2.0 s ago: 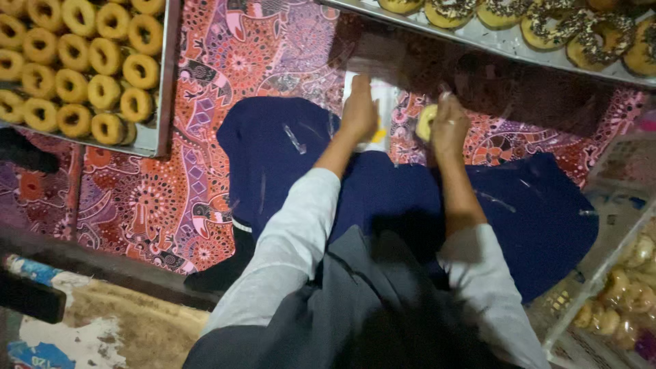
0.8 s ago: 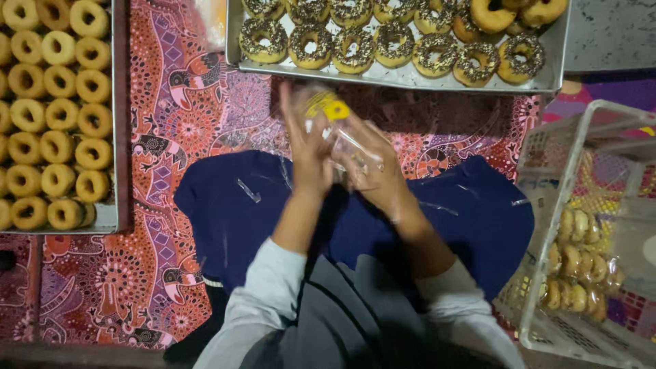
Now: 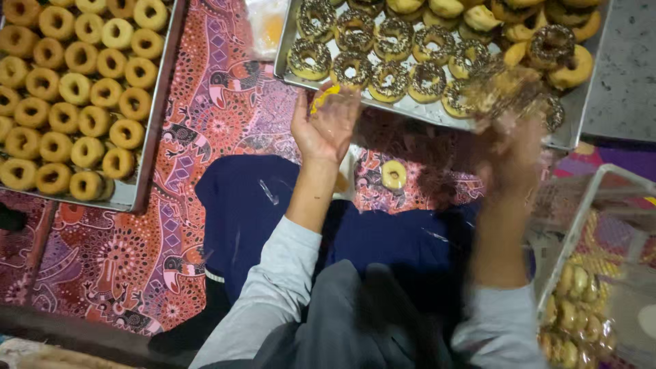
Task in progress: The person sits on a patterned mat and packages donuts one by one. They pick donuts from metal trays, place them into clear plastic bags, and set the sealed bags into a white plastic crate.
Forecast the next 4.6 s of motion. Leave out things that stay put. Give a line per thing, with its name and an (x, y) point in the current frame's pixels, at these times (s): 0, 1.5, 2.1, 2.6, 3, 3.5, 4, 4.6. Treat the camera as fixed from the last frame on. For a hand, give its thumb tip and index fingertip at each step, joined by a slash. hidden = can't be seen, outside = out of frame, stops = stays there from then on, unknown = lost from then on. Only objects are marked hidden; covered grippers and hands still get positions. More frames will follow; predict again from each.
clear bag with yellow logo: (328, 105) (259, 258) (277, 238) (267, 251) (249, 224) (369, 189) (383, 189) (400, 188)
chocolate sprinkle donut: (502, 94) (258, 268) (271, 251) (270, 255) (248, 224) (368, 185) (383, 185) (401, 185)
clear bag with yellow logo: hidden hidden hidden hidden hidden hidden (337, 169) (359, 168)
left hand: (298, 92)/(326, 85) (244, 234)/(255, 228) (258, 247)/(261, 240) (228, 236)/(247, 226) (242, 245)/(238, 251) (341, 182)/(332, 180) (344, 176)/(348, 166) (359, 191)/(359, 183)
right hand: (538, 110)/(521, 96) (257, 262)/(259, 260) (287, 207)/(280, 187) (279, 232)/(270, 222) (274, 226)/(281, 228) (378, 172)/(380, 165) (374, 159)/(387, 147) (362, 197)/(361, 174)

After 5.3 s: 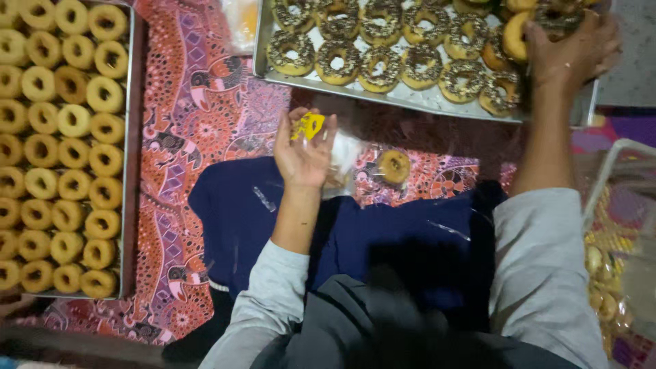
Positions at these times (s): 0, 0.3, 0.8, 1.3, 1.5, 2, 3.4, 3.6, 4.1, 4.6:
clear bag with yellow logo: (311, 131) (307, 120) (316, 120) (296, 149) (262, 188) (240, 234) (261, 223) (281, 202) (323, 171) (324, 163)
chocolate sprinkle donut: (559, 16) (434, 108) (323, 127) (298, 151) (266, 190) (240, 245) (261, 223) (281, 202) (323, 170) (324, 162)
left hand: (281, 114)/(300, 114) (274, 110)/(290, 102) (312, 149)/(284, 122) (335, 214)/(328, 196) (294, 221)/(292, 212) (228, 223)/(233, 215) (243, 234)/(243, 244) (252, 233)/(250, 244) (353, 210)/(343, 189) (347, 186)/(349, 178)
right hand: (540, 25)/(603, 4) (433, 131)/(449, 90) (317, 150)/(334, 105) (312, 171)/(318, 127) (295, 195)/(288, 172) (241, 238)/(236, 228) (283, 220)/(292, 224) (302, 199)/(307, 180) (372, 165)/(371, 159) (363, 167)/(370, 160)

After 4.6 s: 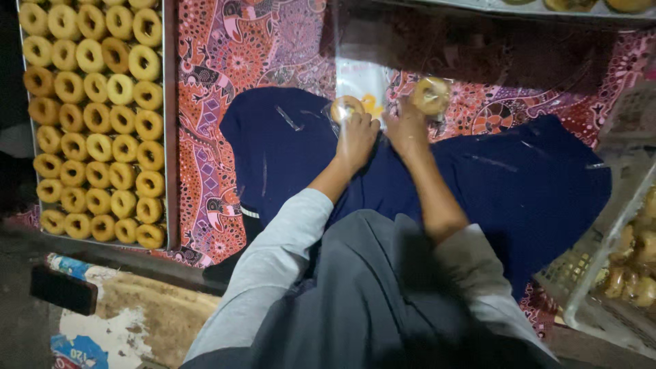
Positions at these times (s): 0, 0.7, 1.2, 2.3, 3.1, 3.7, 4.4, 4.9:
pale donut in clear bag: hidden (435, 96) (435, 96) (435, 96) (434, 128) outside hidden hidden
clear bag with yellow logo: (430, 98) (430, 98) (430, 98) hidden (436, 123) outside hidden hidden
chocolate sprinkle donut: (430, 95) (430, 95) (430, 95) hidden (436, 123) outside hidden hidden
clear bag with yellow logo: (346, 110) (359, 142) (294, 181) (393, 106) (437, 117) outside hidden hidden
chocolate sprinkle donut: (346, 109) (360, 148) (295, 185) (393, 104) (437, 117) outside hidden hidden
clear bag with yellow logo: hidden hidden hidden hidden hidden (400, 92) (362, 90) (355, 80)
left hand: (370, 135)/(373, 127) (335, 129)/(337, 123) (270, 164)/(279, 164) (364, 102)/(362, 84) (435, 110)/(426, 107) (463, 138)/(458, 140) (360, 76)/(357, 77) (349, 78)/(325, 41)
right hand: (388, 114)/(397, 105) (384, 142)/(384, 99) (301, 155)/(287, 161) (405, 107)/(403, 100) (448, 109)/(452, 104) outside outside (370, 76)/(367, 67)

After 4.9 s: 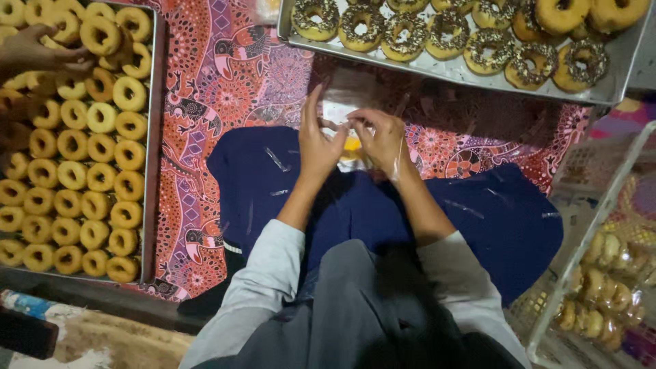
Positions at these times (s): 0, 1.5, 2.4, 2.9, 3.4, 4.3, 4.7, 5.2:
clear bag with yellow logo: (346, 128) (280, 75) (304, 173) (257, 209) (267, 196) (374, 126) hidden hidden
chocolate sprinkle donut: (361, 28) (322, 96) (319, 167) (294, 181) (272, 194) (375, 121) hidden hidden
left hand: (340, 124)/(320, 92) (255, 68)/(272, 57) (293, 170)/(294, 161) (266, 182)/(268, 172) (247, 188)/(233, 172) (350, 127)/(345, 124) (350, 103)/(353, 116) (328, 99)/(315, 76)
right hand: (356, 123)/(354, 114) (334, 120)/(341, 82) (315, 165)/(311, 148) (268, 193)/(248, 179) (291, 192)/(285, 170) (383, 111)/(387, 102) (391, 104)/(408, 91) (354, 123)/(359, 102)

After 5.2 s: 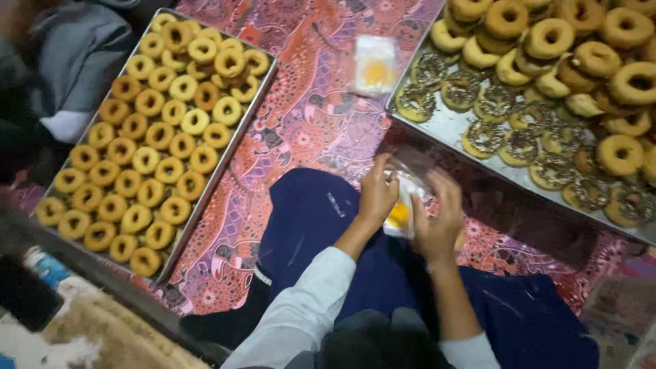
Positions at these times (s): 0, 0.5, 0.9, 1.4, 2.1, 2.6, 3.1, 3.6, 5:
clear bag with yellow logo: (402, 197) (373, 173) (352, 157) (363, 150) (386, 154) (368, 143) (398, 159) (387, 173) (321, 248)
chocolate sprinkle donut: (415, 103) (415, 103) (415, 105) (386, 174) (393, 185) (409, 183) (406, 175) (400, 180) (319, 257)
clear bag with yellow logo: hidden hidden hidden (400, 147) (470, 162) stops
left hand: (394, 173)/(391, 152) (374, 150)/(367, 143) (340, 141)/(346, 142) (344, 143)/(369, 135) (344, 142)/(353, 131) (351, 140)/(355, 139) (420, 204)/(402, 185) (400, 221)/(396, 220) (312, 223)/(318, 218)
right hand: (417, 197)/(428, 182) (400, 188)/(396, 179) (412, 118)/(433, 91) (382, 186)/(399, 161) (395, 197)/(409, 176) (404, 199)/(425, 175) (412, 195)/(428, 170) (401, 196)/(418, 172) (325, 240)/(324, 232)

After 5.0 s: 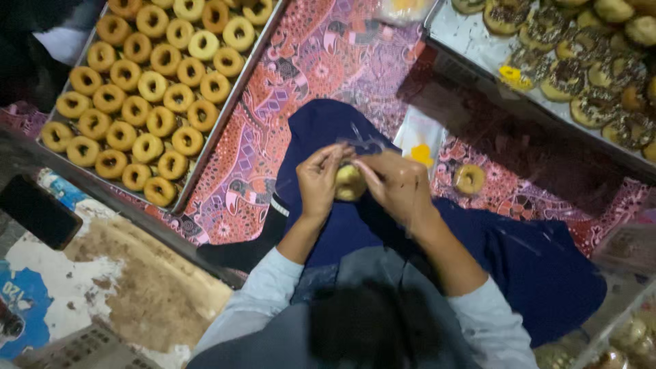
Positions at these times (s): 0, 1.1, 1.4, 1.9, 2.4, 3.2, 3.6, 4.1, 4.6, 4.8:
clear bag with yellow logo: (351, 172) (363, 146) (364, 166) (475, 182) hidden hidden (477, 173) hidden hidden hidden
chocolate sprinkle donut: (348, 181) (363, 147) (364, 166) (476, 182) hidden hidden (478, 171) hidden hidden hidden
clear bag with yellow logo: (515, 77) (515, 77) (515, 77) (576, 68) (509, 142) (485, 97) (458, 140) (460, 138) (468, 105) (467, 99)
left hand: (340, 148)/(346, 144) (339, 151)/(342, 153) (351, 167)/(347, 173) (497, 113)/(514, 80) (432, 152)/(454, 133) (444, 124)/(436, 89) (425, 135)/(428, 130) (422, 137)/(422, 134) (422, 113)/(421, 108) (434, 113)/(435, 107)
right hand: (357, 161)/(356, 153) (388, 145)/(385, 148) (384, 177)/(387, 180) (507, 173)/(517, 165) (489, 139)/(488, 125) (479, 120)/(476, 115) (483, 138)/(479, 140) (461, 129)/(459, 123) (463, 122)/(466, 108) (458, 128)/(459, 114)

